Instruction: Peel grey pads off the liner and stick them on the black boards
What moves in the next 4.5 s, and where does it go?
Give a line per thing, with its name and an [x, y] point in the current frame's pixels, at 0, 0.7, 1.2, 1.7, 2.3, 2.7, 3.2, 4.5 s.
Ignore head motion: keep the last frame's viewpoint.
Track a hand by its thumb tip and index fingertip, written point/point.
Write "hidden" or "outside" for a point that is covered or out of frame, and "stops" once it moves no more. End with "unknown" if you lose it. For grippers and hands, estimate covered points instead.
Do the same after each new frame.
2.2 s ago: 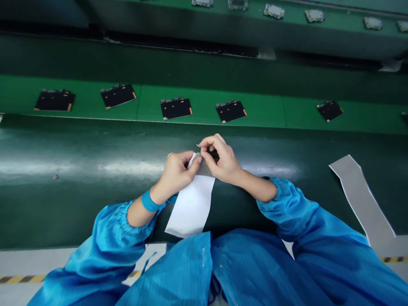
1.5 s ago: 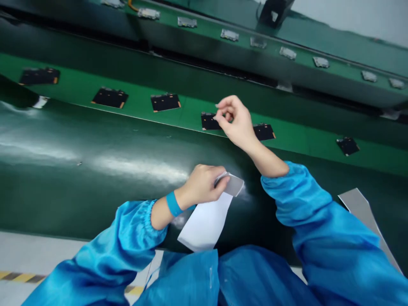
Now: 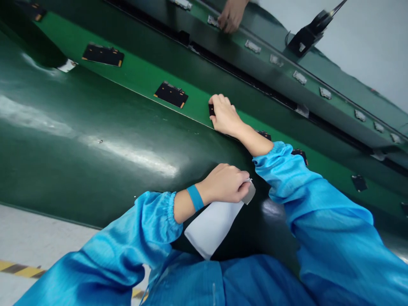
white liner sheet with grey pads: [217, 221] [214, 223] [214, 223] [215, 221] [230, 206] [238, 196] [229, 199] [214, 216]
small grey pad: hidden hidden hidden hidden hidden [263, 152] [263, 153] [201, 90]
left hand: [246, 183]/[238, 188] [247, 187]/[240, 190] [248, 186]/[240, 190] [245, 183]/[237, 187] [244, 169]/[232, 176] [249, 162]/[233, 171] [252, 167]/[241, 166] [247, 186]/[247, 187]
right hand: [209, 116]/[210, 106] [170, 100]/[173, 100] [179, 106]/[181, 103] unknown

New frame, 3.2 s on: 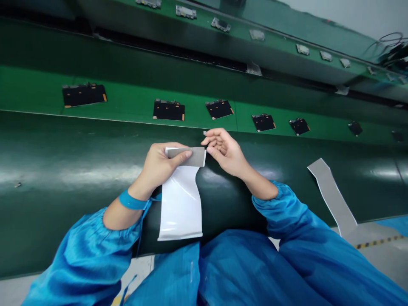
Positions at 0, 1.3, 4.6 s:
white liner sheet with grey pads: [182, 194] [174, 215] [171, 219]
small grey pad: [205, 133] [115, 86] hidden
left hand: [196, 153]/[191, 154] [201, 172]/[203, 173] [198, 174]/[201, 177]
right hand: [203, 150]/[205, 138] [128, 108]/[117, 92] [106, 95]/[106, 86]

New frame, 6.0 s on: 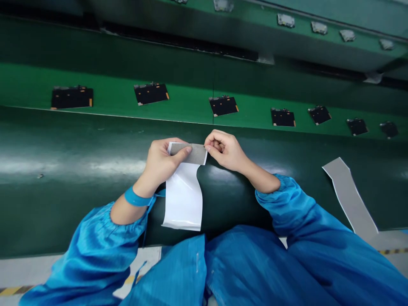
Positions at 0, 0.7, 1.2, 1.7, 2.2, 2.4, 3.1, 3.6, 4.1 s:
white liner sheet with grey pads: [184, 187] [184, 188] [184, 191] [181, 220] stops
small grey pad: hidden [202, 138] [209, 122] [114, 79] [104, 91] [112, 85] [134, 84] [146, 86] hidden
small grey pad: hidden hidden [208, 136] [126, 102] [118, 114] [130, 110] [141, 101] [153, 103] hidden
left hand: [192, 149]/[189, 151] [193, 150]/[190, 153] [196, 152]/[194, 154] [207, 179]/[211, 180] [208, 182]/[207, 185] [209, 181]/[210, 184] stops
right hand: [206, 148]/[208, 150] [204, 145]/[205, 143] [206, 135]/[210, 127] [127, 102]/[117, 85] [119, 114]/[105, 97] [119, 106]/[113, 91] [138, 100]/[137, 88] [150, 99]/[148, 89] [160, 105]/[153, 88]

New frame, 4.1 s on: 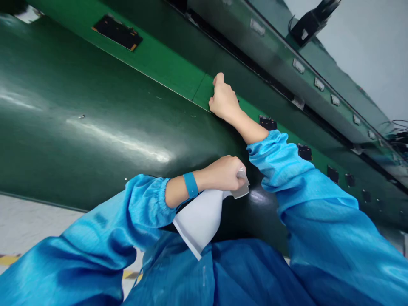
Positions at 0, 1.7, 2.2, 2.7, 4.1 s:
white liner sheet with grey pads: [203, 214] hidden [206, 219] [204, 210] [220, 180]
right hand: [208, 100]/[211, 84] [139, 57]/[139, 47] [148, 66]/[150, 52] [171, 78]/[182, 72] [247, 149]/[246, 153]

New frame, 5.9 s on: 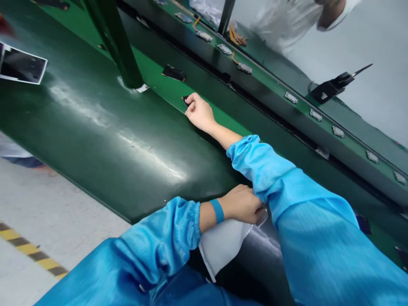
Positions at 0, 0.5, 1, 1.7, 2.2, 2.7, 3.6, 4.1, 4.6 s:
right hand: [189, 114]/[187, 105] [197, 106]/[199, 97] unknown

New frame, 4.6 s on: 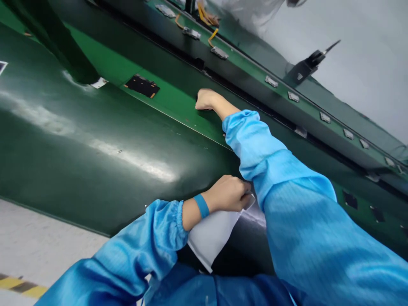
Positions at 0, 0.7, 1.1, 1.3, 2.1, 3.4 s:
white liner sheet with grey pads: [214, 230] [232, 212] [232, 214] [233, 214] [234, 214] [217, 231]
left hand: [248, 195]/[243, 198] [253, 180]/[243, 182] [250, 182]/[239, 186] [250, 181]/[240, 186] [248, 182]/[240, 186] [250, 195]/[245, 198]

